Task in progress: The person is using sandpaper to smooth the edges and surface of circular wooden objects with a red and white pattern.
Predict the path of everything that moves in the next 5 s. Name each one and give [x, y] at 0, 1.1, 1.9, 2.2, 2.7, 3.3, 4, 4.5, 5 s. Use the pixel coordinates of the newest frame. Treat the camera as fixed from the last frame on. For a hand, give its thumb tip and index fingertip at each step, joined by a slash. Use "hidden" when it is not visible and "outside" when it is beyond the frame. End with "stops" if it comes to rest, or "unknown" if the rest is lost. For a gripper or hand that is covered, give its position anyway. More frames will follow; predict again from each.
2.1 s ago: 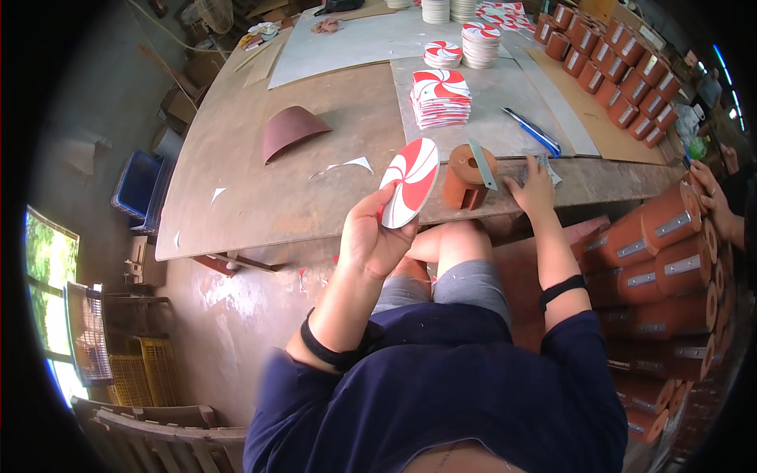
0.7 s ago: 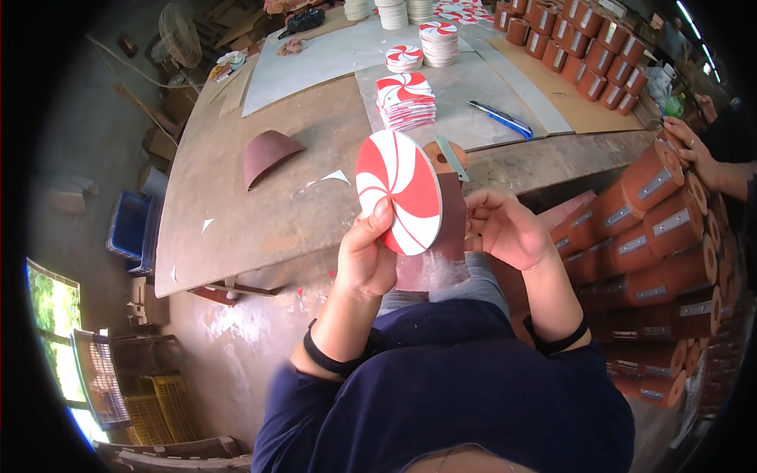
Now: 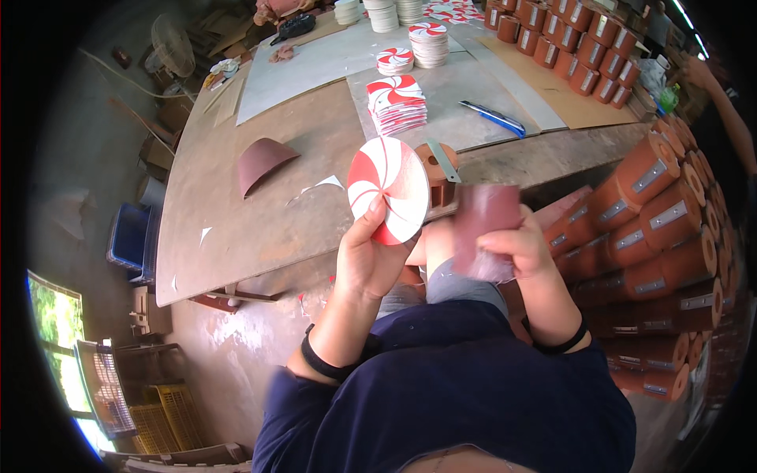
red and white swirl disc: [388, 190] [414, 203] [413, 198] [411, 198] [411, 201] [405, 193] [401, 194] [398, 181] [400, 186]
maroon sandpaper with printed back: [486, 231] [487, 204] [490, 206] [484, 206] [475, 203] [448, 251] [457, 230] [453, 237] [453, 239]
left hand: [378, 198]/[394, 181] [398, 202]/[396, 182] [404, 197]/[400, 183] [403, 197]/[402, 183] [403, 200]/[395, 189] [398, 196]/[392, 185] [394, 195]/[396, 183] [382, 188]/[393, 173] [385, 190]/[395, 176]
right hand: [483, 244]/[462, 218] [478, 229]/[464, 201] [476, 231]/[466, 199] [474, 234]/[462, 203] [472, 228]/[456, 198] [451, 259]/[434, 237] [443, 242]/[437, 219] [453, 248]/[437, 224] [444, 252]/[432, 232]

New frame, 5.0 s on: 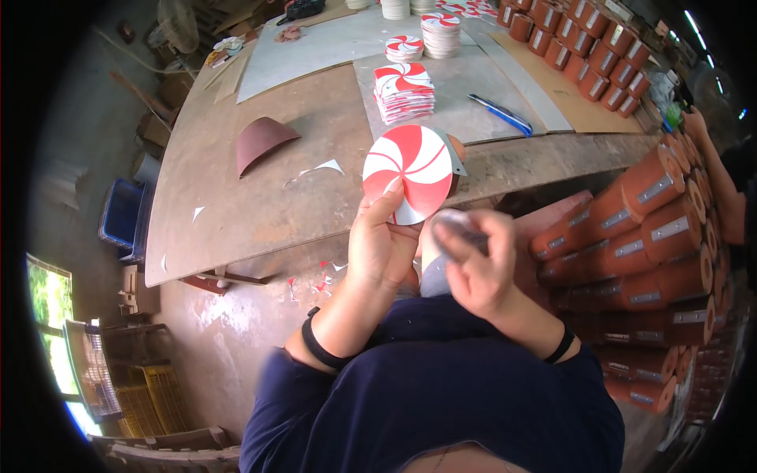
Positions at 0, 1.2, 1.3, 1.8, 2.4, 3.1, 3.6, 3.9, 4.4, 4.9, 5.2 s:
red and white swirl disc: [407, 175] [422, 195] [422, 196] [419, 197] [407, 188] [402, 182] [404, 179] [416, 187] [414, 206] [425, 235] [414, 231]
maroon sandpaper with printed back: [458, 234] [473, 224] [479, 215] [477, 222] [449, 247] [455, 239] [470, 231] [474, 219] [496, 228] [507, 204] [514, 211]
left hand: [391, 178]/[402, 165] [408, 180]/[429, 165] [407, 180]/[429, 165] [401, 183]/[411, 164] [388, 177]/[391, 161] [382, 175]/[389, 158] [385, 168]/[393, 148] [399, 173]/[412, 149] [404, 190]/[414, 169] [418, 210]/[431, 180] [404, 208]/[429, 187]
right hand: [447, 247]/[439, 226] [457, 230]/[461, 209] [458, 229]/[466, 203] [471, 225]/[463, 210] [452, 248]/[438, 230] [440, 246]/[435, 225] [452, 245]/[450, 217] [447, 250]/[454, 204] [464, 253]/[481, 210] [478, 232]/[492, 191] [487, 232]/[500, 199]

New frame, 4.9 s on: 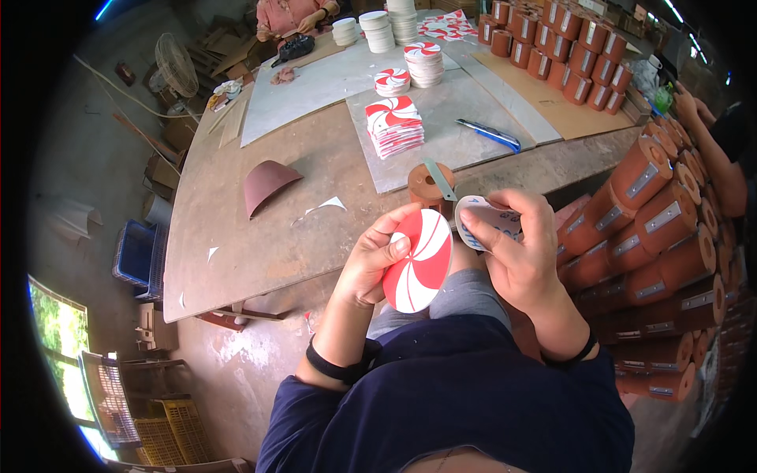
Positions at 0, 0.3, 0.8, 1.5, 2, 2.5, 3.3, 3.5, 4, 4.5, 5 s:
red and white swirl disc: [418, 260] [408, 258] [407, 286] [407, 286] [417, 362] [415, 341] [404, 265] [407, 266] [411, 266] [410, 277] [412, 302]
maroon sandpaper with printed back: [487, 223] [493, 230] [475, 256] [472, 298] [510, 223] [527, 224] [473, 260] [463, 288] [462, 287] [466, 283] [475, 262]
left hand: [408, 239]/[419, 210] [396, 238]/[418, 216] [407, 250]/[424, 236] [411, 255]/[421, 234] [427, 358]/[442, 310] [398, 351]/[408, 291] [380, 231]/[400, 223] [382, 235]/[400, 225] [388, 235]/[398, 227] [395, 241]/[405, 232] [406, 259]/[417, 248]
right hand: [466, 253]/[469, 214] [472, 252]/[476, 220] [466, 262]/[454, 248] [457, 294]/[451, 292] [503, 244]/[491, 220] [516, 239]/[510, 218] [471, 271]/[455, 257] [456, 287]/[440, 276] [457, 279]/[441, 269] [461, 281]/[447, 270] [468, 268]/[458, 259]

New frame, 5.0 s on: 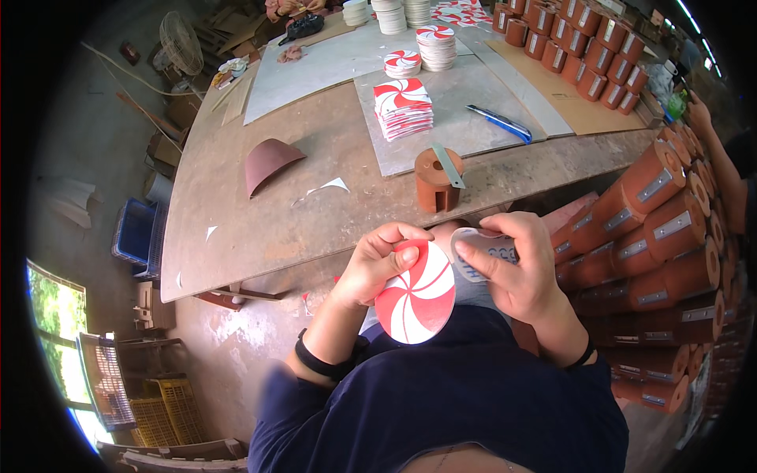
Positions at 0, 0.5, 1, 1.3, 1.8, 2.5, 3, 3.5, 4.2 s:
red and white swirl disc: [414, 291] [406, 290] [400, 309] [405, 314] [408, 243] [421, 244] [424, 245] [419, 258] [428, 297]
maroon sandpaper with printed back: [483, 254] [483, 241] [473, 261] [494, 241] [502, 284] [471, 249] [493, 220] [495, 281] [510, 283]
left hand: [410, 247]/[422, 235] [409, 251]/[417, 241] [409, 276]/[419, 258] [412, 284]/[419, 263] [408, 254]/[395, 243] [416, 254]/[408, 248] [417, 255]/[408, 252] [422, 254]/[414, 231] [431, 288]/[422, 259]
right hand: [475, 259]/[465, 250] [481, 254]/[465, 237] [474, 268]/[454, 256] [490, 259]/[474, 241] [502, 319]/[492, 302] [458, 258]/[450, 237] [489, 244]/[474, 215] [503, 310]/[481, 288] [522, 313]/[498, 288]

